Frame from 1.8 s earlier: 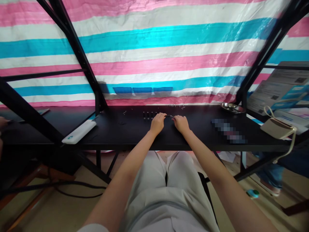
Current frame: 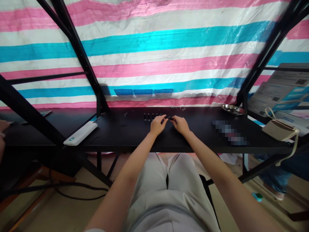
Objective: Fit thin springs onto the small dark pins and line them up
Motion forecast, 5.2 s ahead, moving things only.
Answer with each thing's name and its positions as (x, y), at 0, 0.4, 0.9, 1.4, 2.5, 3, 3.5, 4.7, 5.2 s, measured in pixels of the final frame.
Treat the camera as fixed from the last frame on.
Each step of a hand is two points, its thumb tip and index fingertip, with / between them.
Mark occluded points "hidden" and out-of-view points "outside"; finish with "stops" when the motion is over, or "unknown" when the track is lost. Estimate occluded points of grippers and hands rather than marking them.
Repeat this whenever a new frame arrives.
small dark pin: (171, 119) (168, 117) (165, 117) (165, 117) (165, 117) (165, 117) (165, 117) (165, 118) (172, 121)
left hand: (166, 119)/(166, 116) (151, 113)/(154, 116) (153, 115)/(156, 117) (169, 128)/(171, 124) unknown
right hand: (172, 121)/(172, 120) (167, 118)/(167, 118) (164, 120)/(165, 119) (175, 124)/(177, 122) (178, 125)/(179, 121) unknown

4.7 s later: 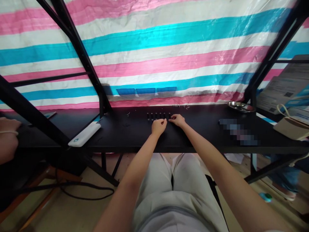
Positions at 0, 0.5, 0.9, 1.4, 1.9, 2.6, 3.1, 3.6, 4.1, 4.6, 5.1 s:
small dark pin: (169, 117) (177, 120) (176, 122) (175, 122) (175, 122) (175, 123) (175, 122) (175, 122) (174, 121) (173, 121) (172, 123)
left hand: (166, 119)/(165, 126) (164, 125)/(169, 122) (164, 126)/(171, 123) (165, 126)/(172, 121) (173, 124)/(173, 122) (171, 122)/(170, 124) (171, 120)/(170, 126) (170, 120)/(169, 125) (169, 120)/(170, 122) (170, 124)/(172, 122) (172, 125)/(173, 121)
right hand: (169, 120)/(170, 119) (176, 125)/(177, 124) (177, 125)/(177, 124) (177, 124)/(177, 124) (178, 124)/(178, 124) (177, 123)/(178, 125) (177, 122)/(178, 124) (178, 122)/(179, 123) (176, 123)/(177, 123) (174, 123)/(174, 123) (174, 126)/(172, 125)

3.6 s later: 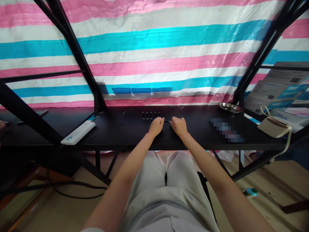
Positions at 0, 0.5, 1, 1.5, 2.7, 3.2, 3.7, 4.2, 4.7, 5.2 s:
small dark pin: (168, 121) (167, 120) (167, 120) (166, 122) (181, 112) stops
small dark pin: (159, 115) (159, 115) (159, 115) (159, 115) (159, 115) (159, 115) (159, 114) (166, 119) stops
left hand: (164, 119)/(163, 124) (163, 120)/(164, 121) (164, 123)/(166, 121) (165, 124)/(166, 120) (163, 125)/(165, 124) (158, 121)/(159, 117) (161, 119)/(158, 111) (162, 118)/(164, 116) stops
right hand: (171, 121)/(172, 122) (170, 122)/(171, 122) (168, 122)/(168, 122) (167, 125)/(166, 124) (182, 116)/(182, 115) (183, 119)/(183, 119) (174, 123)/(174, 124) (172, 120)/(171, 117) (169, 122)/(168, 120) (170, 122)/(170, 121)

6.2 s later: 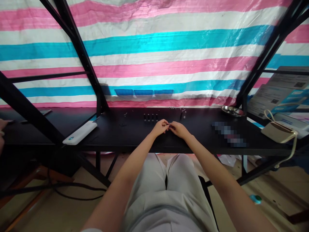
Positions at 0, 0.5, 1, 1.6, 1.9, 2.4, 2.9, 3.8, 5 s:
small dark pin: (169, 124) (180, 118) (182, 116) stops
small dark pin: (156, 117) (156, 117) (156, 117) (156, 117) (156, 117) (156, 117) (156, 116) (167, 123) (167, 122)
left hand: (169, 126)/(169, 125) (167, 125)/(167, 125) (167, 125)/(167, 126) (167, 125)/(167, 126) (167, 125)/(167, 126) (166, 125)/(167, 126) (159, 121)/(155, 114) (165, 122)/(164, 122) (164, 119)/(165, 121)
right hand: (170, 128)/(169, 128) (178, 121)/(178, 122) (181, 118)/(182, 119) (181, 119)/(182, 119) (183, 120)/(185, 119) (183, 120)/(186, 119) (185, 124)/(185, 123) (174, 121)/(173, 120) (170, 123)/(169, 124)

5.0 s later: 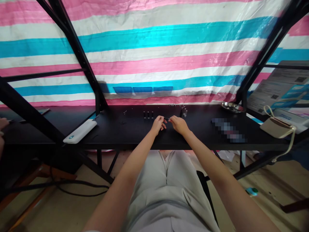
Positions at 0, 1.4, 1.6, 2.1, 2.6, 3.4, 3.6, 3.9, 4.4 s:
small dark pin: (167, 120) (168, 120) (168, 120) (168, 120) (178, 117) (181, 115) (183, 116) stops
left hand: (164, 116)/(164, 119) (163, 116)/(163, 122) (165, 117)/(164, 122) (166, 121)/(167, 120) (167, 122)/(168, 120) stops
right hand: (170, 121)/(169, 121) (170, 121)/(170, 119) (170, 122)/(169, 121) (171, 121)/(170, 121) (177, 118)/(177, 119) (181, 117)/(181, 118) (182, 119)/(183, 119) (184, 119)/(187, 118) (184, 118)/(186, 118)

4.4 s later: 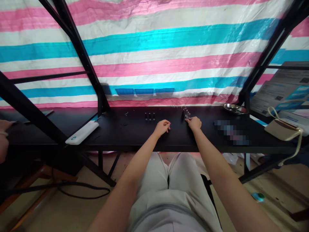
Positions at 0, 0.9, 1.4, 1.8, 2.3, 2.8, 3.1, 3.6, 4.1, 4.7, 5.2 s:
small dark pin: (154, 116) (154, 116) (154, 115) (156, 116) (168, 122) (169, 123) (169, 122) (168, 122) (169, 122) (171, 120) (169, 123)
left hand: (169, 125)/(170, 125) (168, 124)/(170, 122) (156, 117)/(153, 108) (157, 118)/(157, 117) (165, 119)/(165, 120) (167, 121)/(166, 121) (167, 120)/(166, 122) (166, 118)/(165, 124) (166, 118)/(165, 125) (165, 120)/(164, 121) (169, 125)/(167, 124)
right hand: (186, 120)/(188, 119) (187, 120)/(189, 120) (184, 120)/(184, 123) (176, 123)/(179, 129) (170, 125)/(170, 124) (171, 124)/(171, 124) (172, 123)/(172, 123) (172, 123)/(172, 123) (172, 123)/(171, 120) (175, 121)/(175, 122) (170, 125)/(170, 125)

